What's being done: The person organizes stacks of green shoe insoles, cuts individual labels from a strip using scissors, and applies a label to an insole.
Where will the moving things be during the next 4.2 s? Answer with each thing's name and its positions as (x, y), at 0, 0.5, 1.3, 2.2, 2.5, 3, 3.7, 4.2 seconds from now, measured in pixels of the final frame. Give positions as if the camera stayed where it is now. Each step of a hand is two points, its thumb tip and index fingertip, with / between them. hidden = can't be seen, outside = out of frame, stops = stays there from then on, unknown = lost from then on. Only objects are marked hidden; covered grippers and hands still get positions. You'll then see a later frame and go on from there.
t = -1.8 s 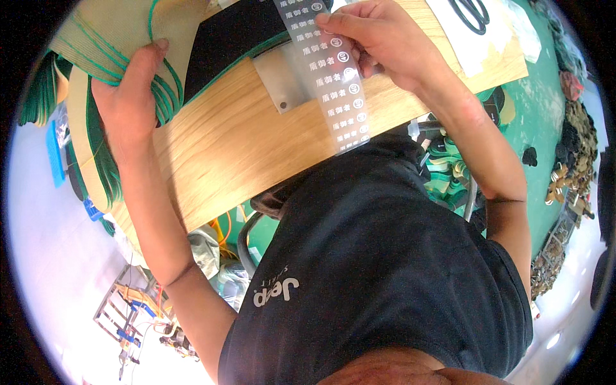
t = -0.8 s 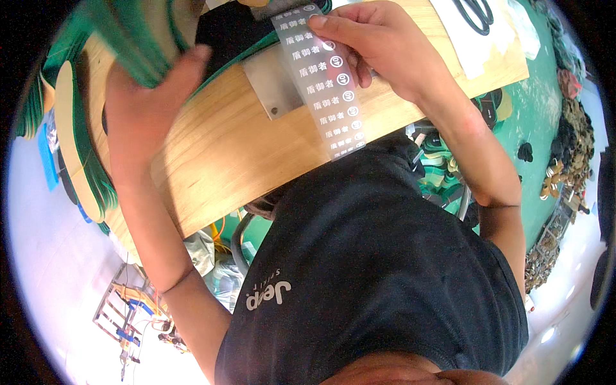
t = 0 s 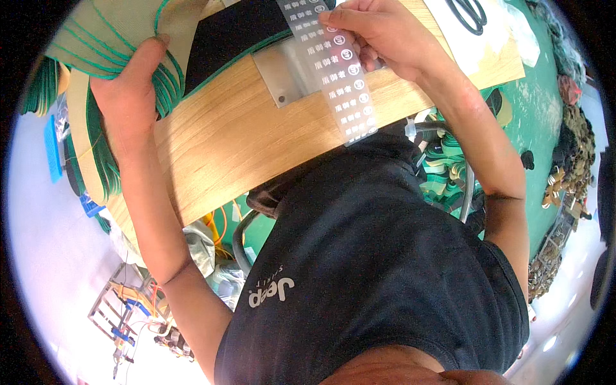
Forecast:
stack of green and black insoles with white logo: (173, 48) (182, 48) (183, 42) (202, 39) (224, 32) (172, 53) (203, 29) (199, 33)
translucent printed label strip: (337, 72) (334, 77) (340, 80) (328, 86) (355, 85) (330, 86) (325, 85) (346, 82)
left hand: (163, 35)/(146, 26) (172, 42)/(148, 24) (179, 41)/(160, 24) (221, 59)/(198, 35) (209, 55)/(189, 36) (150, 43)/(129, 34) (201, 41)/(176, 16) (188, 43)/(170, 28)
right hand: (324, 20)/(332, 40) (321, 18)/(331, 40) (337, 23)/(344, 44) (323, 26)/(330, 48) (356, 21)/(362, 44) (323, 19)/(332, 42) (320, 21)/(331, 45) (345, 15)/(351, 40)

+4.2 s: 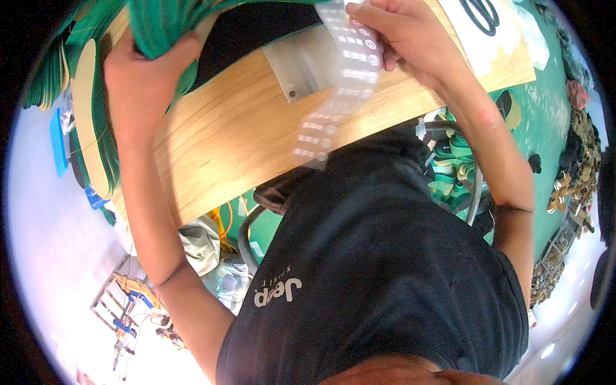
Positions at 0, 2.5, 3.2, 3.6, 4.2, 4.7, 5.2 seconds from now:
stack of green and black insoles with white logo: (202, 29) (148, 98) (254, 175) (339, 113) (527, 31) (539, 50) (539, 50)
translucent printed label strip: (354, 79) (432, 40) (446, 56) (446, 56) (446, 56) (429, 42) (447, 97)
left hand: (190, 40)/(172, 25) (152, 168)/(90, 132) (236, 193)/(197, 150) (260, 155)/(207, 67) (289, 81)/(295, 61) (306, 86)/(310, 68) (467, 67)/(455, 50)
right hand: (353, 10)/(359, 36) outside (285, 153)/(265, 124) (376, 125)/(384, 68) unknown

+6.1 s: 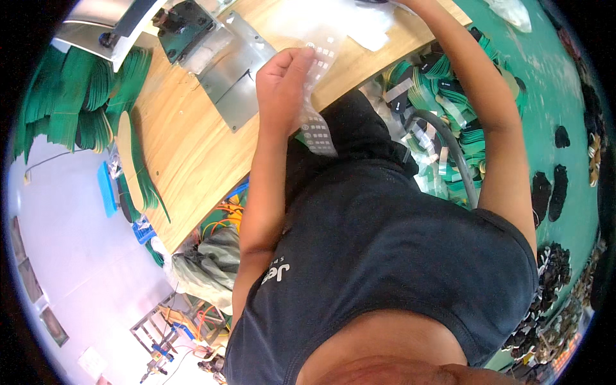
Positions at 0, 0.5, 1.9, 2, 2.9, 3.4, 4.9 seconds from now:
translucent printed label strip: (313, 87) (309, 76) (288, 67) (285, 69) (304, 68) (307, 70) (319, 89)
large black scissors: (377, 3) (428, 56) (407, 53) (407, 51) (397, 47) (412, 57) (422, 87)
left hand: (305, 49)/(317, 57) (293, 30)/(294, 30) (268, 49)/(279, 44) (266, 50)/(271, 43) (302, 56)/(299, 50) (303, 56)/(302, 47) (321, 56)/(330, 53)
right hand: outside (415, 75)/(403, 33) (403, 104)/(389, 8) (417, 113)/(394, 16) (406, 97)/(373, 10) (421, 113)/(387, 27) (421, 123)/(398, 63)

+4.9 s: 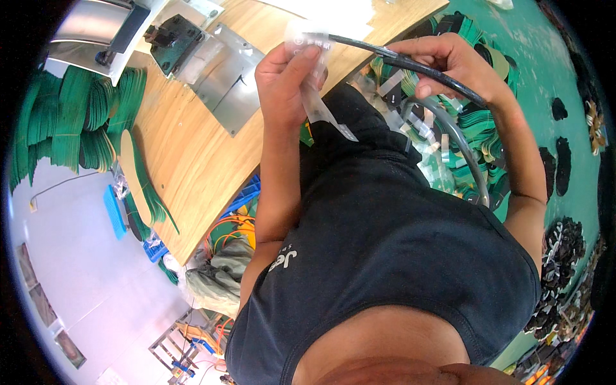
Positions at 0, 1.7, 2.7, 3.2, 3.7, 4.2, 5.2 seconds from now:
translucent printed label strip: (311, 82) (367, 62) (345, 78) (297, 39) (248, 53) hidden hidden
large black scissors: (409, 65) (540, 37) (337, 4) (321, 13) stops
stack of green insoles with tan and black faces: (141, 180) (141, 180) (141, 180) (141, 180) (143, 172) (164, 214) (190, 152)
left hand: (309, 49)/(317, 46) (370, 59)/(363, 74) (327, 58)/(343, 57) (129, 172)/(123, 169) (139, 166)/(139, 171) (153, 213)/(155, 174) (193, 140)/(166, 121)

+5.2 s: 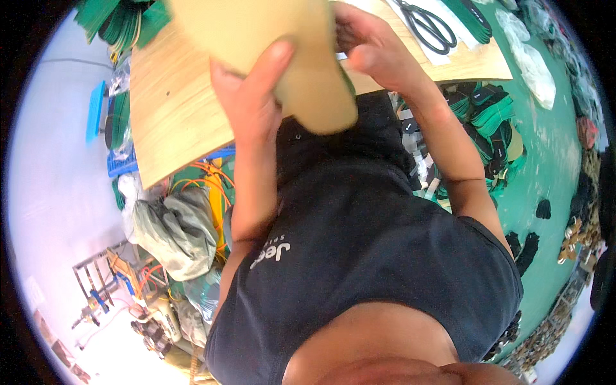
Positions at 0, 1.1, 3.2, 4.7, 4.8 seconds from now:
stack of green insoles with tan and black faces: (274, 48) (211, 73) (267, 65) (275, 53) (276, 68)
left hand: (270, 45)/(238, 15) (179, 93)/(183, 57) (199, 77)/(198, 69) (221, 122)/(197, 76) (222, 121)/(196, 74)
right hand: (326, 39)/(303, 16) (266, 84)/(248, 30) (320, 53)/(325, 28) (354, 85)/(352, 25) (351, 90)/(357, 26)

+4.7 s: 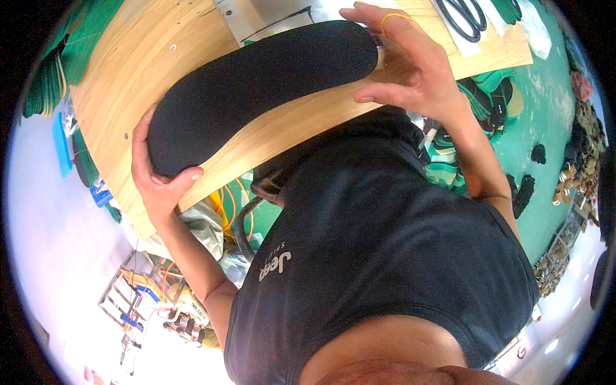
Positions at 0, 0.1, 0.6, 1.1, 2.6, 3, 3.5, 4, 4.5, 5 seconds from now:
translucent printed label strip: hidden hidden hidden outside hidden hidden (376, 52) (314, 77) (284, 92) (319, 57)
stack of green insoles with tan and black faces: (255, 82) (255, 82) (247, 83) (241, 88) (199, 42) (205, 36) (205, 36) (205, 36) (205, 36) (224, 17)
yellow rubber band: (395, 21) (391, 24) (397, 17) (378, 6) hidden hidden (450, 59) (371, 75) hidden hidden
left hand: (205, 167)/(150, 109) (206, 167)/(149, 108) (203, 172)/(140, 121) (203, 158)/(133, 112) (164, 106)/(118, 73) (90, 178)/(120, 115) (365, 49)/(384, 68) (271, 40)/(284, 36) (247, 66)/(254, 58) (225, 25)/outside
right hand: (366, 88)/(363, 6) (363, 98)/(368, 6) (353, 89)/(355, 12) (351, 67)/outside outside outside (441, 66)/(416, 62) (352, 102)/(362, 96) (288, 93)/(297, 104) (315, 26)/(301, 41)

